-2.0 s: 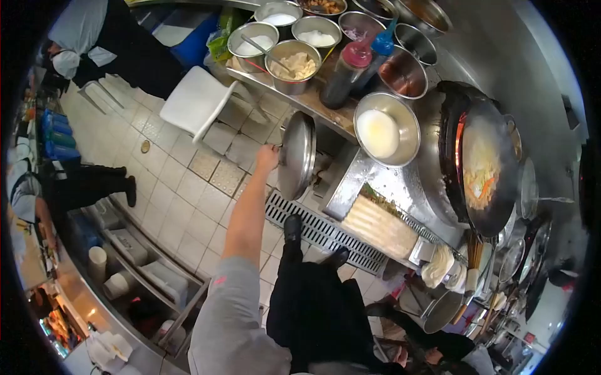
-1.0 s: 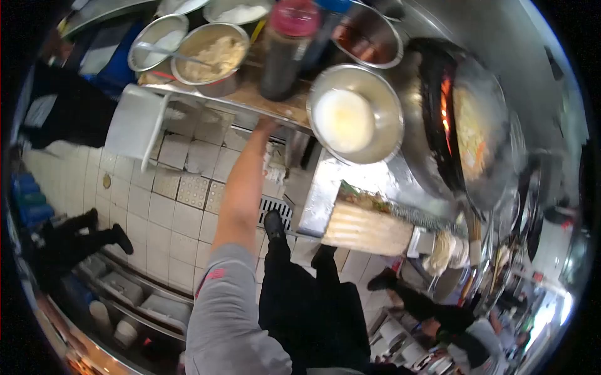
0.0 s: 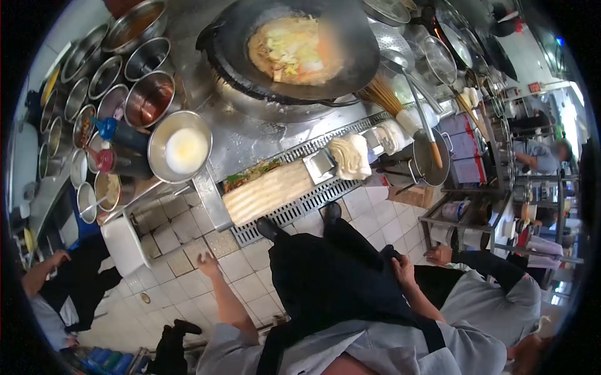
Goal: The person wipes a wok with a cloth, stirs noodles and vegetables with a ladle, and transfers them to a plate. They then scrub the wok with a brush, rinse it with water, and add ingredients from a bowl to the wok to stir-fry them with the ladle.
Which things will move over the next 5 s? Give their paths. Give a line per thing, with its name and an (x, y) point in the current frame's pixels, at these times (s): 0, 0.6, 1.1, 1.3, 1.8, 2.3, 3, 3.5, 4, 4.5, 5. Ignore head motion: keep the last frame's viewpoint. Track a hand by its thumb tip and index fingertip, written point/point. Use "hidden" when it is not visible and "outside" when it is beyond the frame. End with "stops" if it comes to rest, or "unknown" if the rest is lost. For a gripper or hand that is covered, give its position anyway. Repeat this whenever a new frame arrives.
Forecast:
folded white cloth: (350, 157) (350, 157) (353, 149) (348, 147) (396, 166) (405, 187) (417, 155) (410, 160) (424, 159) (423, 216) (377, 265)
left hand: (206, 252)/(200, 252) (378, 172)/(364, 155) (375, 160)/(352, 141) (368, 161)/(354, 145) (415, 185)/(408, 168) (411, 193)/(401, 174) (439, 188)/(432, 160) (379, 184)/(378, 170) (391, 198)/(383, 185) (425, 290)/(415, 289) (390, 281)/(377, 277)
right hand: (394, 259)/(398, 257) (414, 198)/(413, 199) (433, 183)/(430, 179) (425, 184)/(421, 179) (415, 174)/(400, 168) (436, 196)/(430, 174) (442, 162)/(421, 162) (455, 135)/(445, 136) (468, 119)/(462, 113) (444, 105)/(428, 99) (389, 270)/(382, 268)

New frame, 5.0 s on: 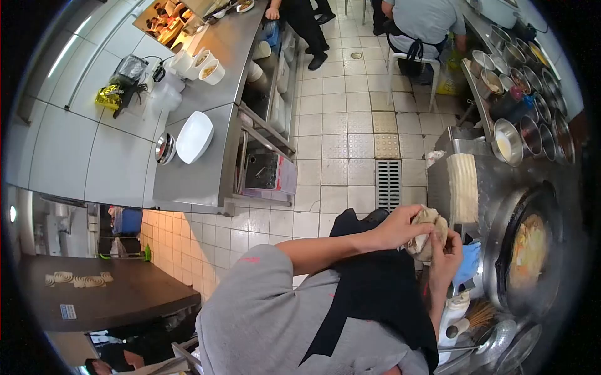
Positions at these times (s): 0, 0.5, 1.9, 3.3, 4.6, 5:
folded white cloth: (427, 232) (439, 227) (447, 294) (472, 265) (469, 259) (469, 259)
left hand: (432, 229)/(433, 222) (445, 246)/(439, 223) (460, 289)/(463, 285) (465, 278)/(490, 264) (373, 223)/(383, 214) (380, 232)/(390, 224)
right hand: (435, 234)/(438, 230) (441, 255)/(446, 237) (464, 304)/(473, 296) unknown

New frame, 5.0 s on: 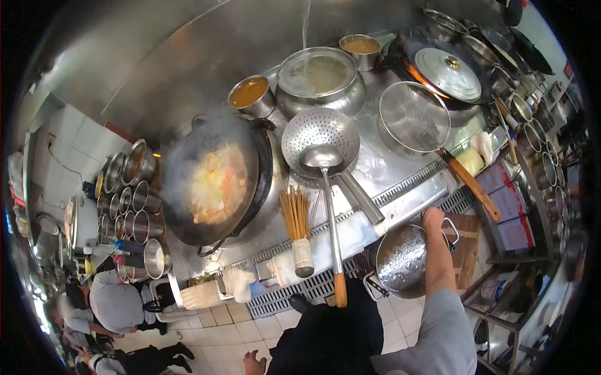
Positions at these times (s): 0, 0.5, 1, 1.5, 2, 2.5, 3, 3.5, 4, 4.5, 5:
steel ladle with wooden grip: (332, 220) (332, 220) (332, 220) (332, 220) (332, 220) (306, 199) (139, 197) (131, 187) (147, 214) (193, 235) (173, 247)
left hand: (264, 358)/(256, 350) (263, 359)/(255, 350) (265, 359)/(255, 351) (270, 357)/(260, 348) (269, 362)/(260, 354) (266, 351)/(259, 346) (241, 346)/(238, 343) (207, 327)/(209, 325) (209, 335)/(210, 333) (193, 331)/(194, 332) (102, 275)/(104, 275)
right hand: (428, 209)/(428, 214) (426, 211)/(429, 214) (427, 209)/(429, 212) (429, 210)/(431, 212) (398, 246)/(392, 255) (309, 287)/(312, 276) (138, 250)/(140, 245) (118, 209)/(121, 210) (135, 256)/(136, 250) (180, 285)/(183, 280) (171, 302)/(177, 289)

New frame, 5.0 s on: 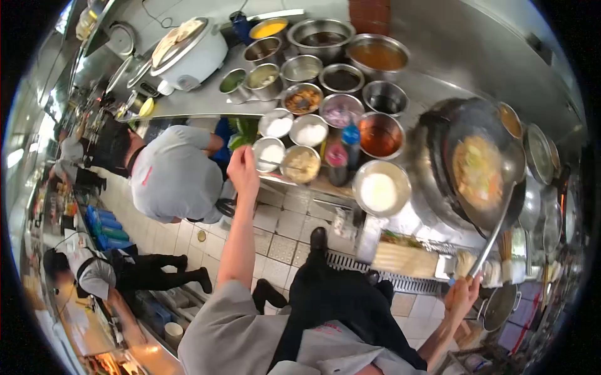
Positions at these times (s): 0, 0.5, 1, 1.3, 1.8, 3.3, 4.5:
steel ladle with wooden grip: (498, 225) (479, 204) (468, 191) (471, 194) (473, 211) (513, 260) (517, 252)
handful of green scallion pieces: hidden (240, 83) (243, 78) (237, 72) (232, 74) (496, 183) (496, 183)
red-capped squeeze bottle of dark sauce: (337, 164) (337, 164) (337, 164) (337, 164) (337, 164) (337, 164) (470, 205)
left hand: (248, 148)/(248, 148) (236, 84)/(235, 78) (237, 76)/(239, 76) (234, 69)/(236, 67) (228, 70)/(228, 69) (520, 162)/(521, 150) (455, 211)/(469, 187)
right hand: (463, 278)/(473, 264) (438, 260)/(447, 254) (438, 241)/(444, 238) (439, 244)/(449, 240) (437, 256)/(447, 249) (485, 318)/(497, 299) (498, 311)/(506, 293)

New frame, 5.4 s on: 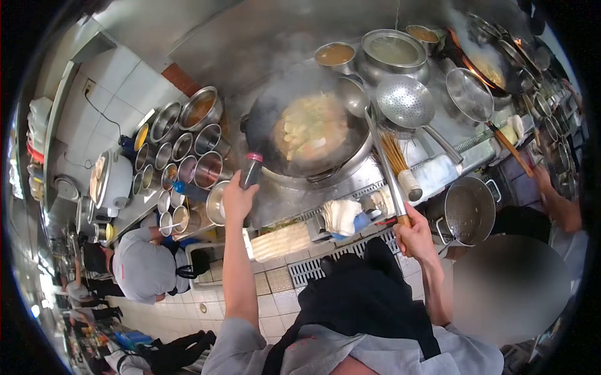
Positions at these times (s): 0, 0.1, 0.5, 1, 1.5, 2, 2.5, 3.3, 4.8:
steel ladle with wooden grip: (378, 145) (376, 149) (364, 152) (330, 136) (331, 156) (337, 184) (334, 175) (434, 154) hidden
red-capped squeeze bottle of dark sauce: (251, 172) (258, 169) (245, 177) (190, 198) (181, 204) (187, 209) stops
left hand: (255, 184)/(241, 169) (265, 183)/(251, 166) (252, 189)/(240, 176) (202, 202)/(191, 194) (187, 199)/(174, 200) (195, 204)/(180, 208) (207, 224)/(194, 226) (330, 258)/(319, 252) outside
right hand: (398, 229)/(396, 201) (393, 228)/(391, 201) (377, 230)/(379, 202) (344, 176)/(346, 157) (394, 190)/(379, 169) (379, 253)/(385, 221) (366, 240)/(375, 213) (445, 206)/(448, 183) (396, 295)/(401, 294)

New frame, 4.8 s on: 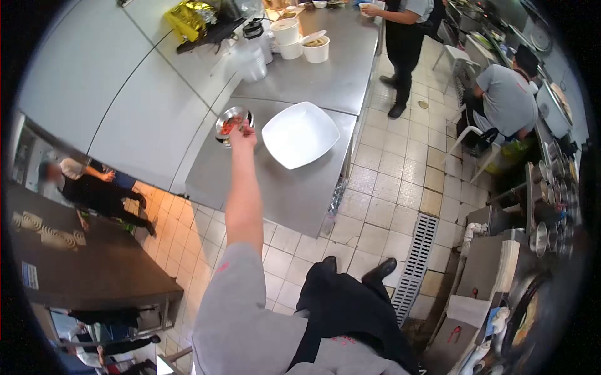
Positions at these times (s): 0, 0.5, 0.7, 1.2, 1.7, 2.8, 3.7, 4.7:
small steel bowl of chopped red chili: (233, 125) (233, 119) (231, 118) (231, 117) (280, 70) (518, 129) (539, 141) (547, 157)
small metal seasoning spoon: hidden hidden hidden hidden hidden (554, 177) (546, 176) (547, 191)
left hand: (237, 121)/(241, 120) (234, 118)/(231, 115) (233, 117)/(229, 119) (219, 122)/(221, 123) (274, 83)/(273, 84) (513, 118)/(512, 117) (534, 130)/(534, 128) (544, 145)/(544, 142)
right hand: (436, 333)/(428, 335) (430, 312)/(425, 316) (434, 302)/(429, 306) (454, 266)/(451, 271) (467, 216)/(464, 220) (556, 177)/(555, 178) (551, 184)/(550, 184) (551, 194)/(550, 195)

